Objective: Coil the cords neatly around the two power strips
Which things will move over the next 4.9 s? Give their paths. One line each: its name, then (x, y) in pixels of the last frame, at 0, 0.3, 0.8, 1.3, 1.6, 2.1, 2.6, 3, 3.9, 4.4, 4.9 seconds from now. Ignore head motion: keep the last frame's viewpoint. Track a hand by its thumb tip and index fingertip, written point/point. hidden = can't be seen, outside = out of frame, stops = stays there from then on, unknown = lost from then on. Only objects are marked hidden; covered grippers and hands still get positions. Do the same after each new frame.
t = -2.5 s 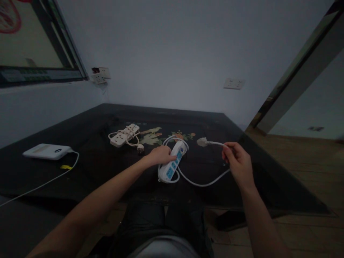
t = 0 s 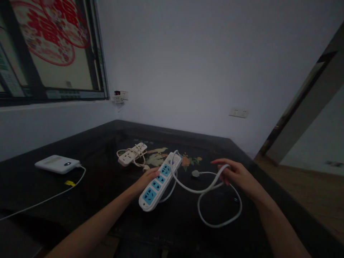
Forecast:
white power strip with blue sockets: (160, 181) (161, 181) (166, 200) (160, 147) (166, 147) (176, 162) (170, 180) (169, 182) (178, 210) (180, 207) (183, 213)
left hand: (161, 172)/(165, 174) (162, 173)/(166, 174) (167, 192)/(170, 194) (156, 139)/(164, 139) (165, 138)/(169, 138) (174, 154)/(176, 154) (171, 171)/(172, 174) (170, 173)/(172, 174) (177, 202)/(182, 200) (177, 205)/(178, 202) (173, 226)/(174, 209)
right hand: (217, 168)/(212, 164) (202, 179)/(195, 166) (200, 160)/(198, 157) (192, 173)/(187, 175) (210, 166)/(201, 162) (180, 203)/(173, 190) (214, 190)/(210, 189) (210, 182)/(212, 175) (199, 177)/(196, 180) (210, 185)/(209, 185) (230, 199)/(222, 195)

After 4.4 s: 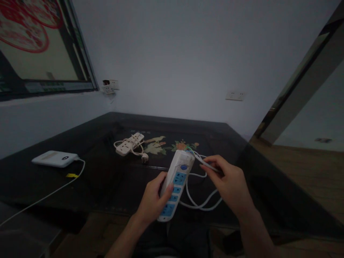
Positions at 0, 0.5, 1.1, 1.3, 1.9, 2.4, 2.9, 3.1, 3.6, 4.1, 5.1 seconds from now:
white power strip with blue sockets: (176, 186) (179, 190) (180, 181) (179, 182) (171, 178) (170, 179) (169, 177) (171, 177) (179, 181) (182, 171) (181, 172)
left hand: (173, 184)/(175, 182) (170, 202)/(172, 189) (177, 186)/(178, 181) (176, 181)/(178, 177) (165, 172)/(169, 174) (169, 175)/(170, 173) (169, 174)/(169, 171) (171, 173)/(172, 169) (180, 182)/(183, 175) (171, 165)/(174, 151) (168, 166)/(170, 172)
right hand: (203, 165)/(202, 165) (220, 175)/(213, 172) (185, 186)/(179, 179) (184, 187)/(178, 173) (182, 199)/(173, 185) (182, 200)/(172, 185) (179, 201)/(173, 185) (193, 186)/(186, 172) (191, 167)/(197, 170) (181, 170)/(186, 171) (185, 169)/(181, 168)

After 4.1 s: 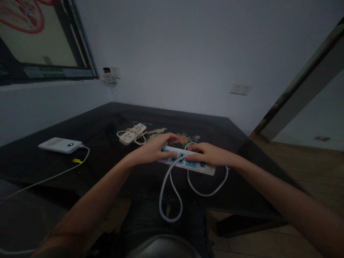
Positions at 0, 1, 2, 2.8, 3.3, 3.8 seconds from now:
white power strip with blue sockets: (185, 159) (185, 160) (189, 168) (193, 163) (200, 173) (197, 194)
left hand: (176, 153)/(179, 140) (173, 154)/(174, 160) (178, 155)/(179, 162) (176, 158)/(178, 170) (175, 173)/(172, 185) (186, 152)/(186, 153)
right hand: (185, 158)/(189, 160) (189, 157)/(185, 156) (188, 160)/(183, 159) (194, 158)/(192, 162) (201, 160)/(190, 174) (202, 191)/(190, 196)

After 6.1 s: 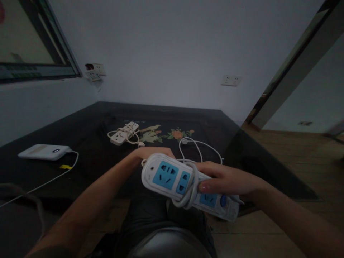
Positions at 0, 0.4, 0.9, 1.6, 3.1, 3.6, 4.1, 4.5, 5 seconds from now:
white power strip with blue sockets: (190, 187) (194, 186) (183, 170) (189, 146) (200, 171) (207, 176) (195, 197) (188, 181) (202, 157)
left hand: (176, 169)/(169, 166) (169, 163)/(164, 165) (183, 155)/(179, 156) (184, 153)/(183, 155) (182, 173)/(179, 180) (181, 174)/(179, 176) unknown
right hand: (198, 190)/(177, 186) (198, 199)/(181, 186) (181, 179)/(186, 164) (187, 149)/(188, 146) (210, 175)/(192, 180) (221, 178)/(197, 194) (216, 207)/(195, 199) (198, 191)/(199, 189) (205, 165)/(204, 162)

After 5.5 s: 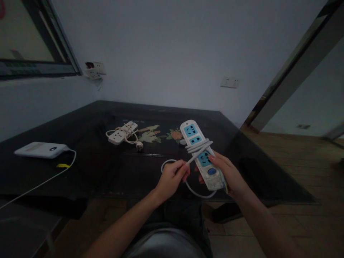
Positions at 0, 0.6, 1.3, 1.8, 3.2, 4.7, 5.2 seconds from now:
white power strip with blue sockets: (201, 153) (197, 161) (191, 167) (185, 202) (186, 166) (227, 165) (207, 154)
left hand: (189, 164)/(187, 177) (175, 165)/(172, 177) (161, 180)/(161, 193) unknown
right hand: (206, 156)/(199, 158) (205, 161)/(194, 171) (205, 170)/(188, 176) (207, 215)/(185, 202) (190, 176)/(193, 175) (234, 182)/(230, 171) (212, 163)/(209, 157)

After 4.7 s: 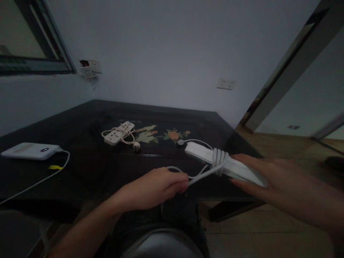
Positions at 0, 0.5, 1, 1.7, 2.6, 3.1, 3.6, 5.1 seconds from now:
white power strip with blue sockets: (223, 163) (205, 153) (194, 164) (193, 160) (208, 159) (221, 181) (184, 200) (206, 149)
left hand: (186, 185)/(179, 197) (192, 184)/(184, 197) (183, 177)/(180, 186) (167, 182)/(167, 188) (161, 172)/(162, 183) unknown
right hand: (230, 180)/(226, 169) (209, 162)/(206, 157) (202, 165)/(190, 167) (207, 185)/(191, 169) (240, 168)/(209, 181) (293, 212)/(205, 186) (259, 239)/(196, 202) (223, 159)/(209, 154)

